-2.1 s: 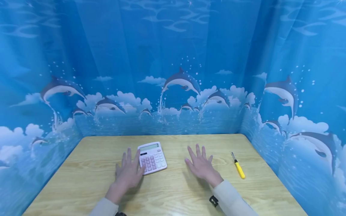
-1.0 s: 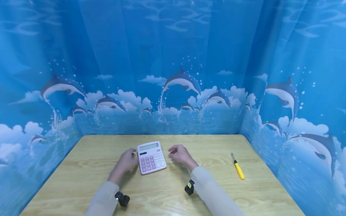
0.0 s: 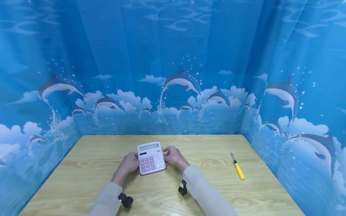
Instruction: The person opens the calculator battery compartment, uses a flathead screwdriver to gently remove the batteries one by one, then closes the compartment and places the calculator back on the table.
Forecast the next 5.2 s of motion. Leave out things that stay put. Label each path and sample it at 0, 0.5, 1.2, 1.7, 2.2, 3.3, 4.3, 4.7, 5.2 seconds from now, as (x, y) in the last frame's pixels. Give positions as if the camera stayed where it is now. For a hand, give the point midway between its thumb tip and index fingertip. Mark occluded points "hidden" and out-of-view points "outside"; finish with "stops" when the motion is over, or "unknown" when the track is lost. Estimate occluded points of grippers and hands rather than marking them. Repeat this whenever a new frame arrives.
pink and white calculator: (151, 158) (154, 162) (160, 164) (160, 162) stops
left hand: (136, 161) (139, 164) (146, 165) (146, 162) (147, 162) (151, 161) stops
right hand: (163, 156) (165, 160) (171, 163) (173, 161) (173, 161) (172, 162) (170, 163) (167, 164) (165, 165)

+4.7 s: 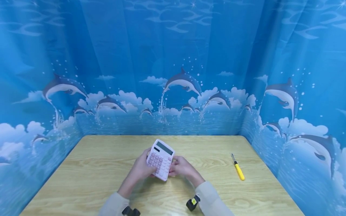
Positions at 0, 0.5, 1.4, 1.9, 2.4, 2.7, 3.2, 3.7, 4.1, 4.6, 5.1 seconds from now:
pink and white calculator: (161, 160) (161, 159) (159, 160) (159, 162) (160, 160) (163, 158) (168, 158) (169, 161) (169, 164) stops
left hand: (153, 159) (154, 161) (152, 162) (152, 161) (156, 161) (158, 162) (163, 167) (166, 170) (169, 171) (171, 173) (175, 178)
right hand: (168, 164) (166, 165) (165, 166) (168, 162) (170, 157) (173, 152) (176, 151) (174, 152) (175, 154) (175, 155) (176, 157)

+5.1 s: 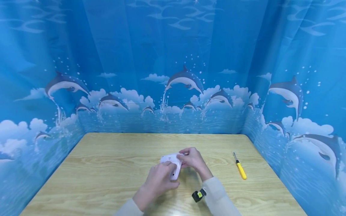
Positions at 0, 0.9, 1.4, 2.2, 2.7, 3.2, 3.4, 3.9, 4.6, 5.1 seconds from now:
pink and white calculator: (172, 164) (170, 168) (170, 170) (168, 170) (167, 171) (167, 172) (167, 173) (168, 175) stops
small white battery cover: hidden (170, 158) (169, 160) (167, 160) (167, 161) (167, 162) (167, 163) (168, 165) stops
left hand: (176, 176) (162, 161) (158, 162) (159, 162) (159, 164) (160, 165) stops
right hand: (177, 155) (178, 159) (177, 160) (175, 160) (174, 160) (174, 161) (174, 162) (174, 164) (175, 167) (175, 168)

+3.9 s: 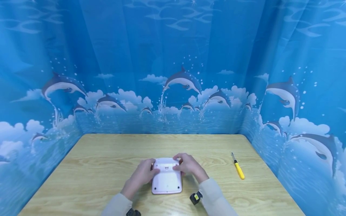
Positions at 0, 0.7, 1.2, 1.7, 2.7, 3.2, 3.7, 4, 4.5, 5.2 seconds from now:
right hand: (173, 165) (173, 168) (173, 169) (173, 169) (174, 169) (174, 169) (173, 169) (173, 169) (173, 168) (165, 167)

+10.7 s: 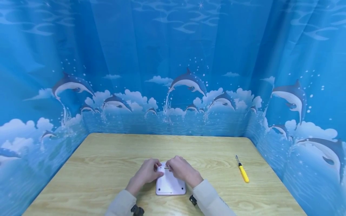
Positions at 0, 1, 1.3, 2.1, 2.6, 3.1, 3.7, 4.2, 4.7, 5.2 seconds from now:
small white battery cover: (167, 166) (166, 166) (167, 165) (169, 163) (173, 162) (177, 162) (181, 161) (184, 160) (188, 159) (192, 158)
right hand: (169, 169) (168, 168) (168, 168) (171, 165) (175, 165) (177, 165) (180, 164) (184, 162) (187, 160) (190, 160)

